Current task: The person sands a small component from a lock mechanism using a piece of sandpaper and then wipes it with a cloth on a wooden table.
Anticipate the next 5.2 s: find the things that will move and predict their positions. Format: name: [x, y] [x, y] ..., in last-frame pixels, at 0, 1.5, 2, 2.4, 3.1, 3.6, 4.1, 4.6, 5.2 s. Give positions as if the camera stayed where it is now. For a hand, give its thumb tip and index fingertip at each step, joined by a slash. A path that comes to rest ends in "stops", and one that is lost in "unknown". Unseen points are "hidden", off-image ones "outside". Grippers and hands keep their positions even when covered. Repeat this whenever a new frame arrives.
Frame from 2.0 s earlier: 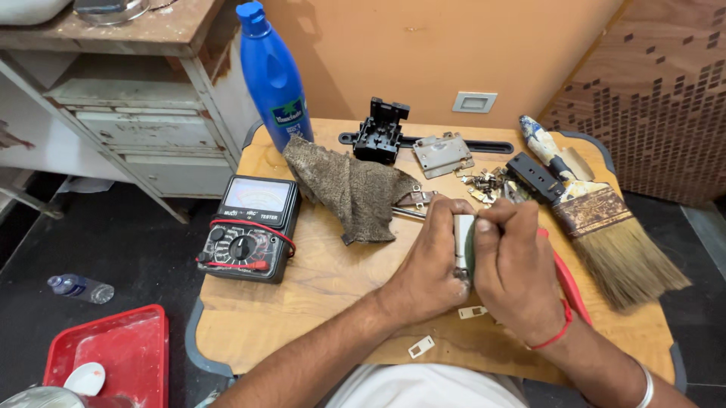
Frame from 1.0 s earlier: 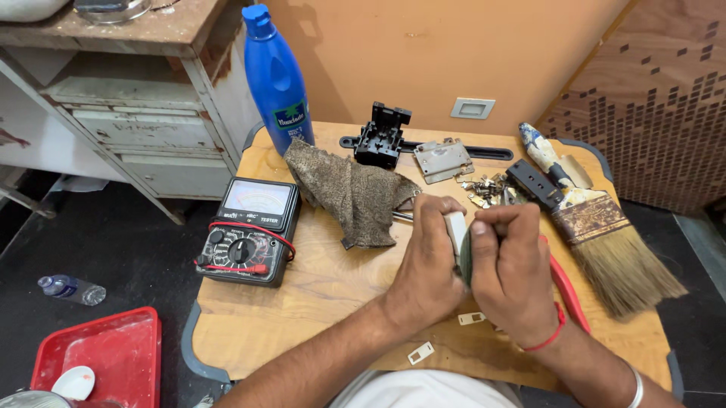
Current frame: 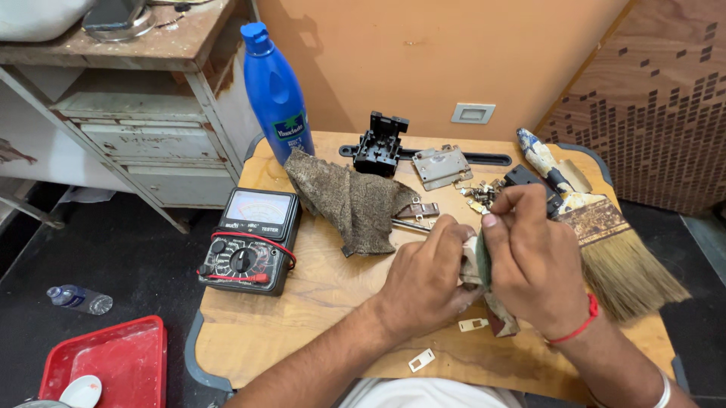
green sandpaper piece: [483, 260] [482, 254] [476, 266] [472, 280] [487, 262] [484, 262] [480, 270] [476, 273] [482, 268]
right hand: [490, 218]/[503, 208] [499, 222]/[504, 212] [498, 227]/[504, 217] [498, 234]/[503, 224] [498, 228]/[504, 218] [499, 227]/[505, 216] [495, 230]/[502, 219] stops

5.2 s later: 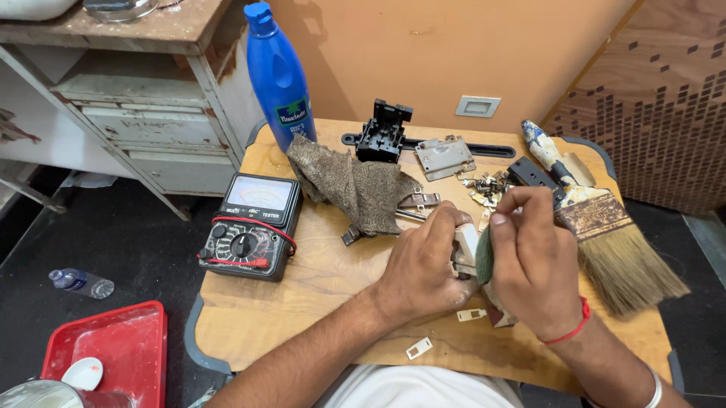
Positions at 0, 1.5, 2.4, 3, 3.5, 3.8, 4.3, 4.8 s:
green sandpaper piece: [484, 256] [483, 252] [466, 274] [475, 262] [475, 262] [478, 263] [466, 276] [467, 271]

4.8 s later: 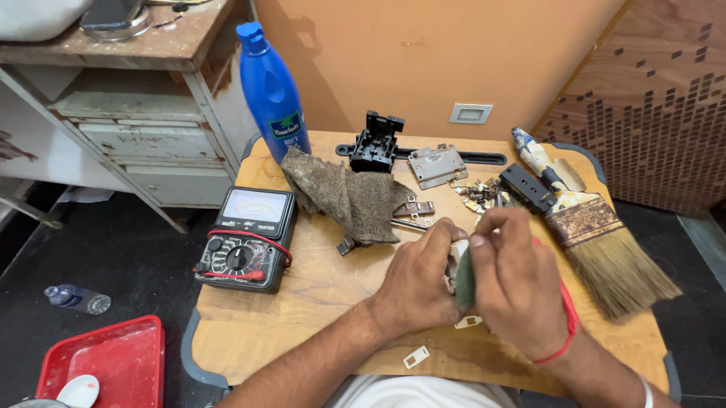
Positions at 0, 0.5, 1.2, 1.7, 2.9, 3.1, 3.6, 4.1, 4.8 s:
small white plastic component: [456, 260] [459, 262] [462, 255] [453, 248] [452, 245] [451, 246] stops
green sandpaper piece: [464, 278] [471, 265] [482, 259] [476, 261] [467, 271] [462, 278] [466, 273] [469, 270] [473, 264]
left hand: [476, 278]/[462, 233] [476, 296]/[459, 239] [471, 285]/[459, 229] [462, 276]/[447, 221] [465, 271]/[446, 220] [471, 266]/[445, 218] [463, 266]/[449, 220] [478, 264]/[445, 223] [465, 267]/[441, 223]

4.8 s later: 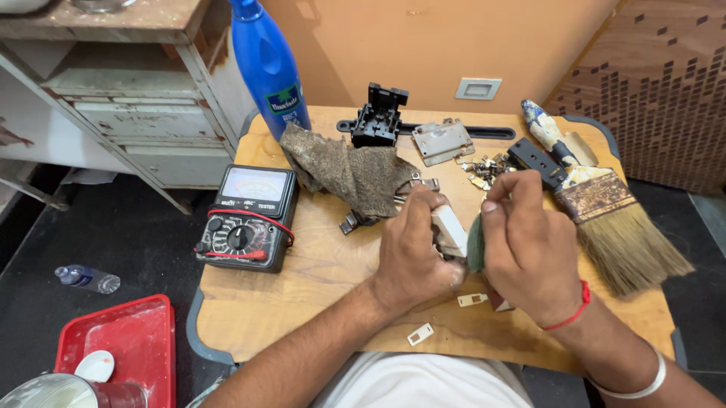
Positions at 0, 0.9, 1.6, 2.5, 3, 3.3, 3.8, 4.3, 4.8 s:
green sandpaper piece: [475, 244] [465, 260] [464, 259] [479, 247] [464, 257] [467, 248] [462, 256] [474, 244] [458, 255]
left hand: [466, 247]/[442, 202] [476, 240]/[439, 200] [469, 234]/[441, 200] [466, 253]/[452, 209] [475, 241]/[457, 210] [474, 245]/[457, 211] [475, 243]/[456, 209] [463, 249]/[454, 211] [476, 254]/[465, 216]
right hand: [481, 212]/[486, 204] [483, 213]/[490, 203] [480, 216]/[487, 207] [496, 207]/[504, 199] [484, 208]/[493, 201] [484, 211]/[491, 201] [485, 208]/[492, 198] [497, 205]/[504, 196] [482, 211]/[489, 202]

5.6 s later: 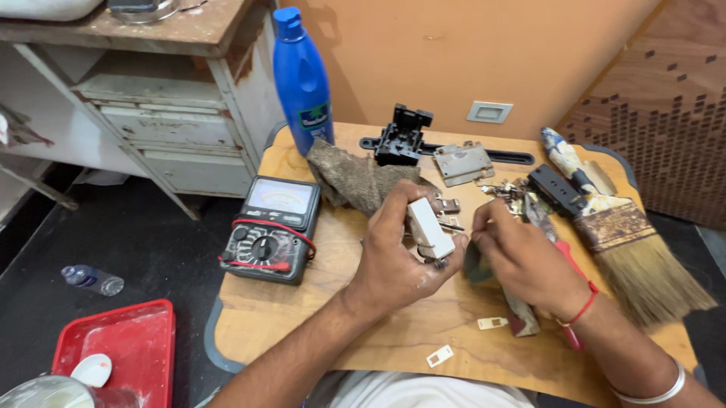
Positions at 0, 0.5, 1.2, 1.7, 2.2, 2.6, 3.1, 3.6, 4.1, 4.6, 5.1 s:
small white plastic component: [429, 229] [394, 232] [410, 244] [422, 252] [424, 248] [425, 244] [416, 237] [408, 231] [404, 240] [402, 233] [400, 226]
green sandpaper piece: [475, 263] [458, 257] stops
brown cloth rag: [361, 180] [356, 174] [398, 223] [512, 173] [407, 262] [472, 213] [421, 262] [449, 254] [434, 265] [423, 261] [451, 248]
left hand: [463, 240]/[429, 197] [429, 252]/[403, 199] [429, 267]/[426, 239] [439, 272]/[446, 204] [437, 255]/[427, 225] [443, 283]/[448, 204] [426, 262]/[434, 225] [420, 257]/[441, 213] [424, 264]/[442, 233] [433, 277]/[418, 195] [408, 265]/[427, 199]
right hand: [483, 235]/[484, 225] [415, 218]/[402, 192] [411, 199]/[410, 194] [559, 58]/[537, 70] [415, 253]/[418, 234] [482, 166]/[494, 160] [453, 247]/[414, 221] [463, 217]/[463, 191] [459, 244]/[449, 225] [444, 255]/[425, 229] [487, 213]/[497, 218]

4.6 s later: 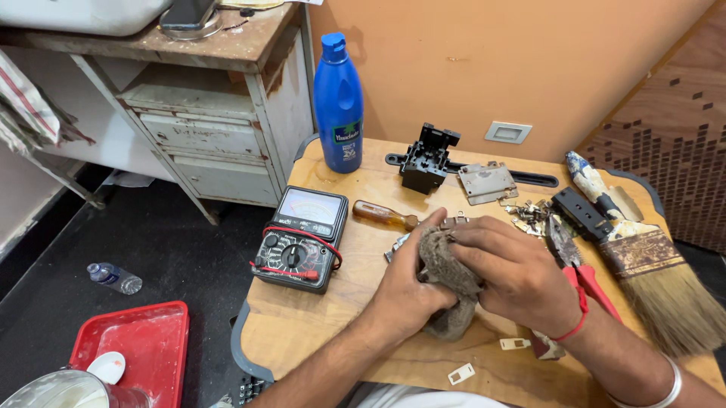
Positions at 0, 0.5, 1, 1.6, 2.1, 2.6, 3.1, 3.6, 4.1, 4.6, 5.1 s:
small white plastic component: [427, 249] [426, 241] [420, 245] [432, 252] [470, 260] [473, 248] [470, 246] [445, 234] [458, 242] [478, 263] [485, 280]
green sandpaper piece: hidden hidden [489, 273] [489, 273] [489, 273] [489, 273] [493, 271] [515, 251] [537, 245] [510, 260] [505, 261]
brown cloth rag: [448, 278] [477, 266] [459, 150] [397, 195] stops
left hand: [456, 294]/[444, 212] [433, 281]/[454, 217] [438, 258]/[425, 201] [446, 276]/[421, 195] [485, 303]/[444, 198] [465, 273]/[462, 230] [453, 266]/[458, 231] [412, 242]/[456, 233] [428, 242]/[463, 244] [469, 264]/[480, 252] [506, 300]/[494, 269]
right hand: [469, 273]/[452, 246] [514, 234]/[525, 239] [464, 167]/[479, 91] [473, 234]/[460, 212] [492, 261]/[481, 224] [502, 255]/[492, 238] [486, 295]/[503, 250] [519, 248]/[527, 238] [546, 232]/[536, 220] [511, 246]/[493, 240] [508, 246]/[497, 247]

